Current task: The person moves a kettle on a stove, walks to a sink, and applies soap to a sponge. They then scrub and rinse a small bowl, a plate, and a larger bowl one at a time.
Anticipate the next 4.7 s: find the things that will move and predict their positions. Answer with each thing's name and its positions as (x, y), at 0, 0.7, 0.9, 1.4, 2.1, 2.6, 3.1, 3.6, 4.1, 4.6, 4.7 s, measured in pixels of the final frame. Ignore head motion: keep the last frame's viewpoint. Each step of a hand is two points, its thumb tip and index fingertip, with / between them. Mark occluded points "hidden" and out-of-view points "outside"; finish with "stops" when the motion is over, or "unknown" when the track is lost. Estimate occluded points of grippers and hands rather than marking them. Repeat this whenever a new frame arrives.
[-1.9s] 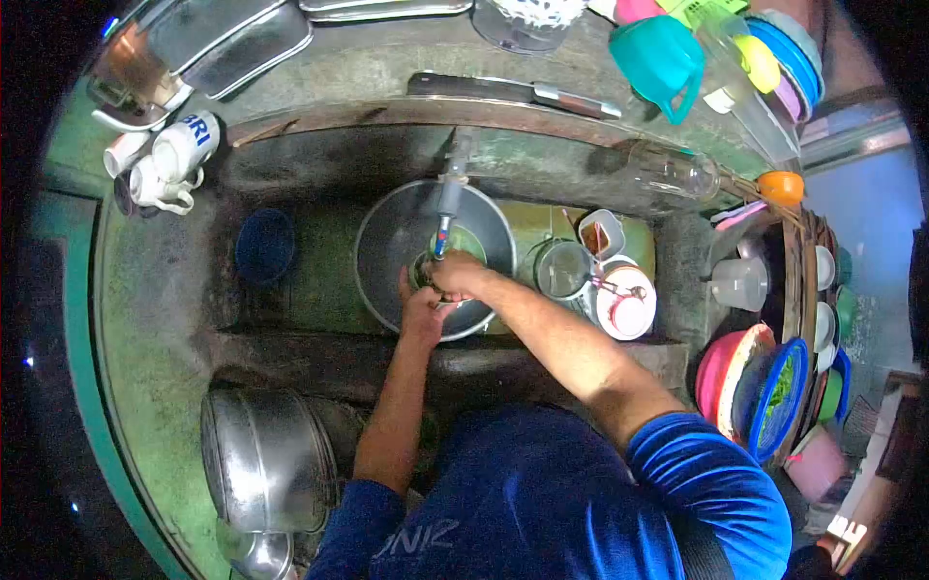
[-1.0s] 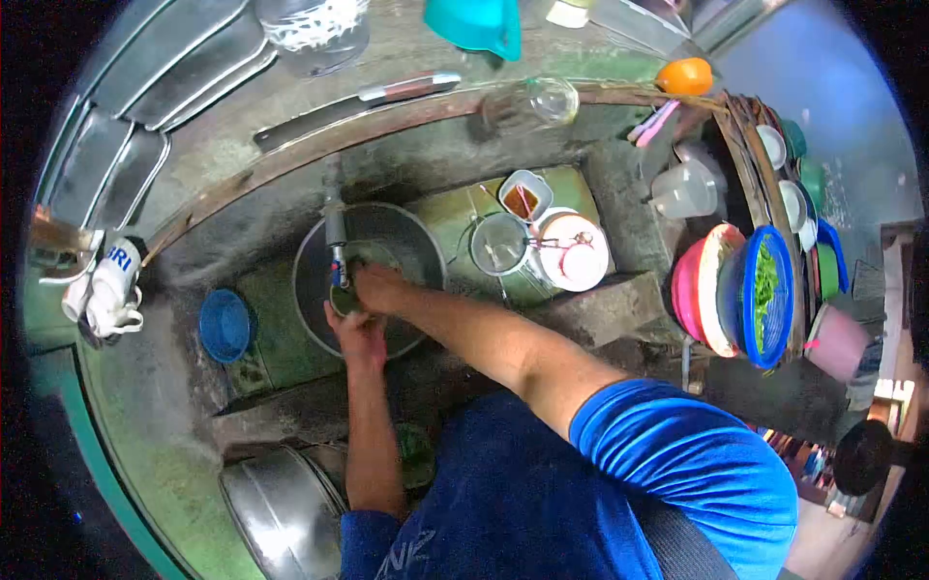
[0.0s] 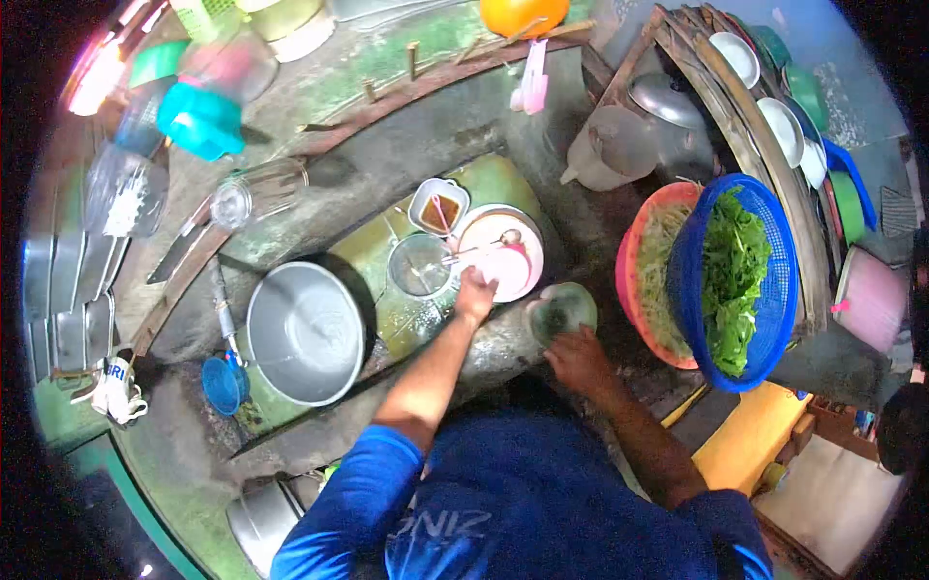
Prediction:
gray-green scouring pad: (557, 322) (545, 313) (542, 310) (562, 326) (444, 372) (358, 409) (313, 414) (352, 440) (386, 462) (372, 418) (380, 441)
small pink bowl: (502, 271) (387, 327) (385, 360) (372, 368) (431, 368) (366, 390) (324, 391) (352, 409) (369, 408) (381, 406) (364, 403)
left hand: (496, 276)/(474, 265) (388, 338)/(356, 315) (384, 364)/(369, 346) (383, 383)/(364, 360) (386, 357)/(410, 334) (319, 388)/(326, 354) (268, 399)/(322, 362) (289, 400)/(340, 368) (304, 407)/(351, 368) (319, 402)/(347, 358) (315, 391)/(349, 359)
right hand: (555, 353)/(552, 344) (552, 329)/(549, 312) (546, 324)/(547, 305) (565, 292)/(558, 297) (454, 379)/(445, 350) (363, 419)/(345, 397) (347, 442)/(309, 433) (375, 463)/(365, 437) (422, 463)/(381, 448) (369, 420)/(352, 401) (373, 438)/(361, 428)

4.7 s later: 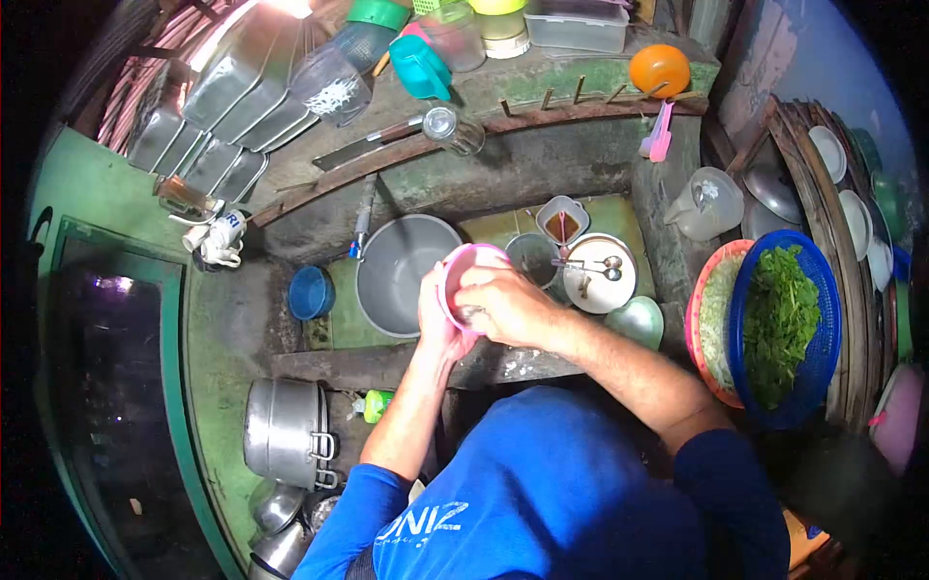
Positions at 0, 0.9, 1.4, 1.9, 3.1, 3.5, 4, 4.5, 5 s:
gray-green scouring pad: (472, 313) (461, 297) (471, 284) (450, 305) (482, 279) (478, 285) (474, 292) (449, 257) (555, 274)
small pink bowl: (473, 284) (454, 288) (471, 268) (469, 273) (484, 276) (483, 280) (460, 287) (454, 294) (484, 296)
left hand: (441, 262)/(478, 250) (415, 263)/(459, 253) (423, 265)/(460, 243) (415, 269)/(449, 242) (442, 261)/(478, 247) (446, 287)/(454, 259) (464, 291)/(471, 280) (452, 314)/(456, 305) (480, 315)/(487, 309)
right hand: (468, 308)/(464, 296) (472, 331)/(456, 296) (481, 314)/(467, 292) (466, 313)/(446, 289) (489, 282)/(479, 260) (479, 274)/(470, 260) (463, 278)/(466, 275) (433, 256)/(439, 247) (552, 263)/(560, 262)

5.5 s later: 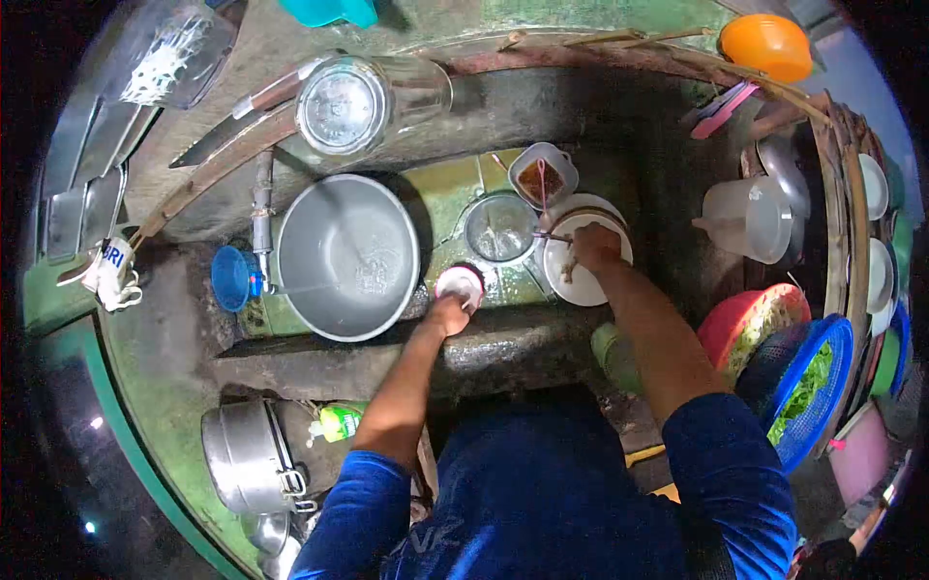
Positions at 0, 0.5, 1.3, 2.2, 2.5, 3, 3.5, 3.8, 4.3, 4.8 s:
gray-green scouring pad: hidden hidden (560, 385) (505, 390) (444, 387) (547, 408) (570, 326) (607, 337) (576, 342) (529, 392)
pair of metal spoons: (560, 238) (531, 275) (548, 363) (486, 380) (424, 371) (512, 395) (515, 411) (496, 392) (481, 404) (491, 394)
left hand: (469, 302)/(467, 292) (527, 288)/(524, 247) (525, 384)/(528, 366) (189, 311)/(183, 315) (404, 398)/(391, 355) (512, 412)/(506, 400) (527, 412)/(531, 407) (506, 397)/(509, 396) (481, 416)/(484, 420) (501, 404)/(513, 388)
right hand: (585, 238)/(588, 238) (559, 265)/(569, 260) (567, 352)/(548, 352) (511, 353)/(501, 353) (438, 353)/(428, 352) (558, 378)/(575, 363) (632, 273)/(615, 286) (661, 291)/(639, 300) (624, 285)/(600, 301) (505, 328)/(527, 348)

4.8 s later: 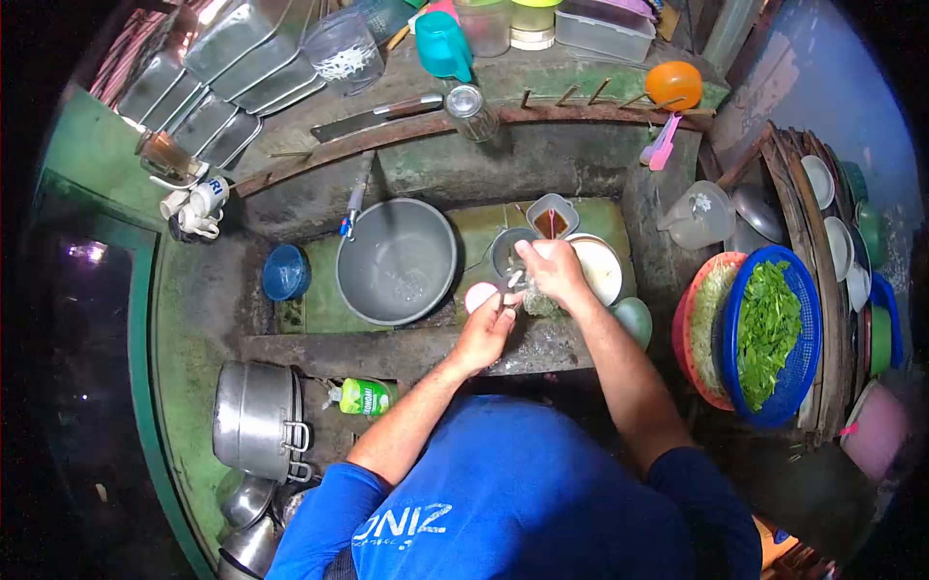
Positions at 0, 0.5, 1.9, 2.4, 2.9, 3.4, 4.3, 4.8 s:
gray-green scouring pad: (536, 297) (538, 294) (530, 297) (559, 297) (581, 297) (559, 327) (563, 290) (564, 265)
pair of metal spoons: (509, 291) (514, 293) (511, 300) (503, 326) (403, 287) (400, 262) (400, 249) (400, 249)
pink plastic spoon: (552, 223) (552, 223) (552, 223) (552, 223) (552, 223) (552, 223) (539, 252) (529, 273)
left hand: (516, 306)/(524, 294) (512, 311)/(524, 295) (520, 311)/(525, 292) (511, 325)/(522, 314) (403, 299)/(407, 291) (383, 291)/(386, 288) (410, 340)/(408, 331) (517, 260)/(527, 244)
right hand: (520, 238)/(534, 262) (542, 236)/(539, 256) (523, 240)/(536, 253) (480, 276)/(495, 272) (605, 253)/(580, 266) (580, 307)/(567, 308) (541, 231)/(544, 228) (595, 231)/(578, 238)

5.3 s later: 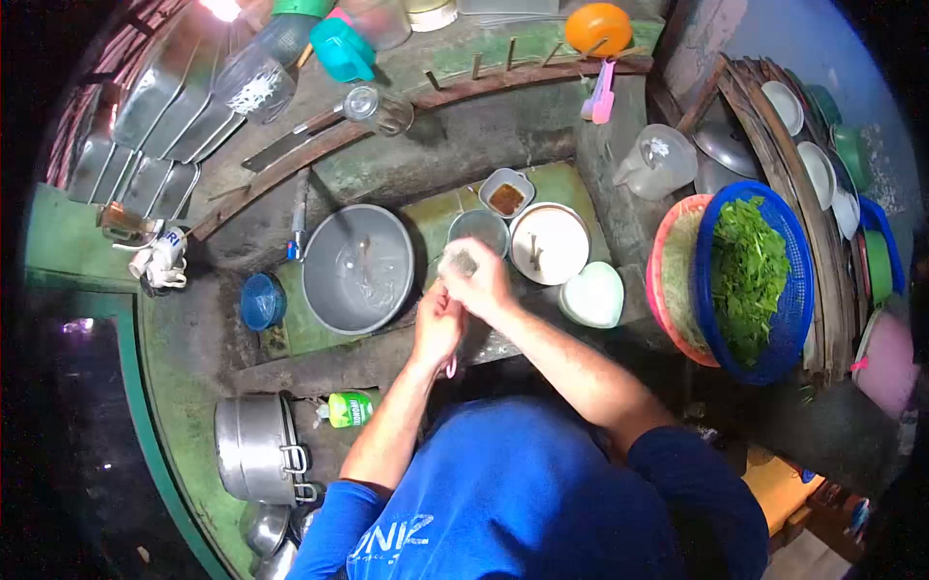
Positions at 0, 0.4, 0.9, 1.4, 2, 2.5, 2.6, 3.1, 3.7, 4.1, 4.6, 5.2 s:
gray-green scouring pad: (460, 265) (464, 286) (415, 281) (460, 303) (596, 297) (590, 296) (588, 298) (600, 299) (613, 301) (611, 313) (600, 295) (546, 265)
pink plastic spoon: (451, 348) (453, 354) (455, 314) (357, 277) (364, 257) stops
white plate: (550, 245) (550, 245) (550, 245) (550, 245) (550, 245) (545, 242) (534, 252) (394, 302) (219, 323) (297, 282) (359, 265) (447, 262)
left hand: (463, 295)/(469, 290) (456, 299)/(454, 296) (386, 290)/(394, 286) (317, 272)/(319, 270) (510, 262)/(505, 261) (525, 255)/(514, 254) (518, 261)/(505, 256) (391, 330)/(395, 318) (234, 328)/(223, 334) (293, 303)/(291, 297) (348, 283)/(344, 261) (421, 273)/(425, 267)
right hand: (446, 262)/(454, 250) (452, 267)/(452, 253) (402, 279)/(406, 283) (446, 307)/(459, 298) (585, 291)/(593, 286) (578, 291)/(582, 285) (578, 293)/(582, 286) (587, 286)/(590, 282) (604, 284)/(606, 280) (608, 289)/(612, 287) (590, 289)/(598, 278) (527, 261)/(538, 247)

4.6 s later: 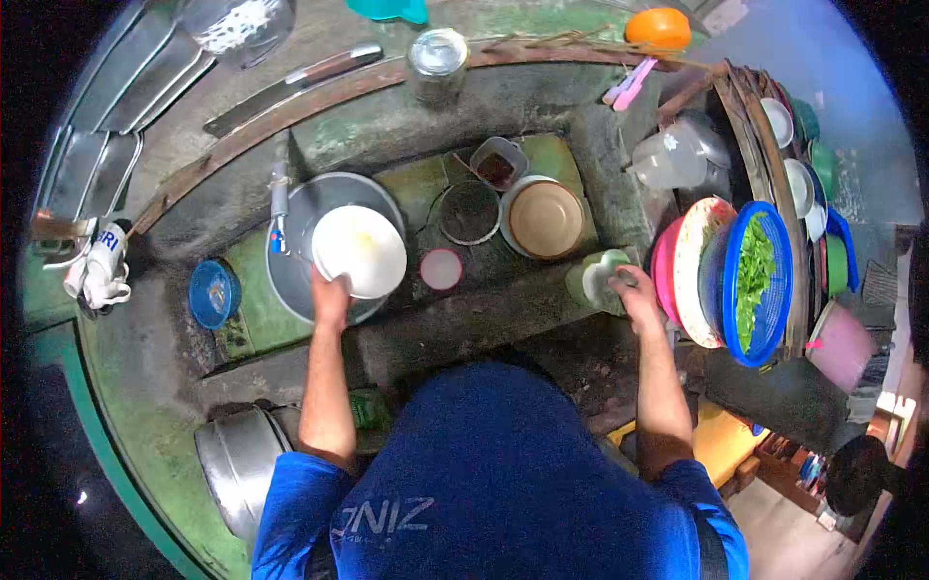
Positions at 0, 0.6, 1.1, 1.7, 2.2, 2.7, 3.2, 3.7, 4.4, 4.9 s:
gray-green scouring pad: (621, 284) (598, 264) hidden hidden (488, 292) (532, 214) (466, 258) (465, 277) (463, 299) (500, 265)
white plate: (359, 252) (485, 254) (496, 254) (509, 263) (492, 249) (498, 250) (519, 254) (500, 245) (482, 246) (481, 240)
left hand: (342, 273)/(333, 246) (456, 267)/(453, 258) (438, 272)/(448, 252) (452, 277)/(437, 241) (438, 268)/(428, 234) (448, 271)/(425, 235) (456, 266)/(451, 230) (434, 266)/(439, 239) (418, 265)/(423, 237) (423, 263)/(420, 230)
right hand: (613, 278)/(618, 267) (582, 260)/(589, 244) (510, 298)/(493, 259) (481, 301)/(459, 252) (501, 300)/(483, 256) (525, 236)/(511, 203) (470, 246)/(473, 225) (473, 302)/(463, 262) (472, 281)/(457, 234) (502, 251)/(496, 199)

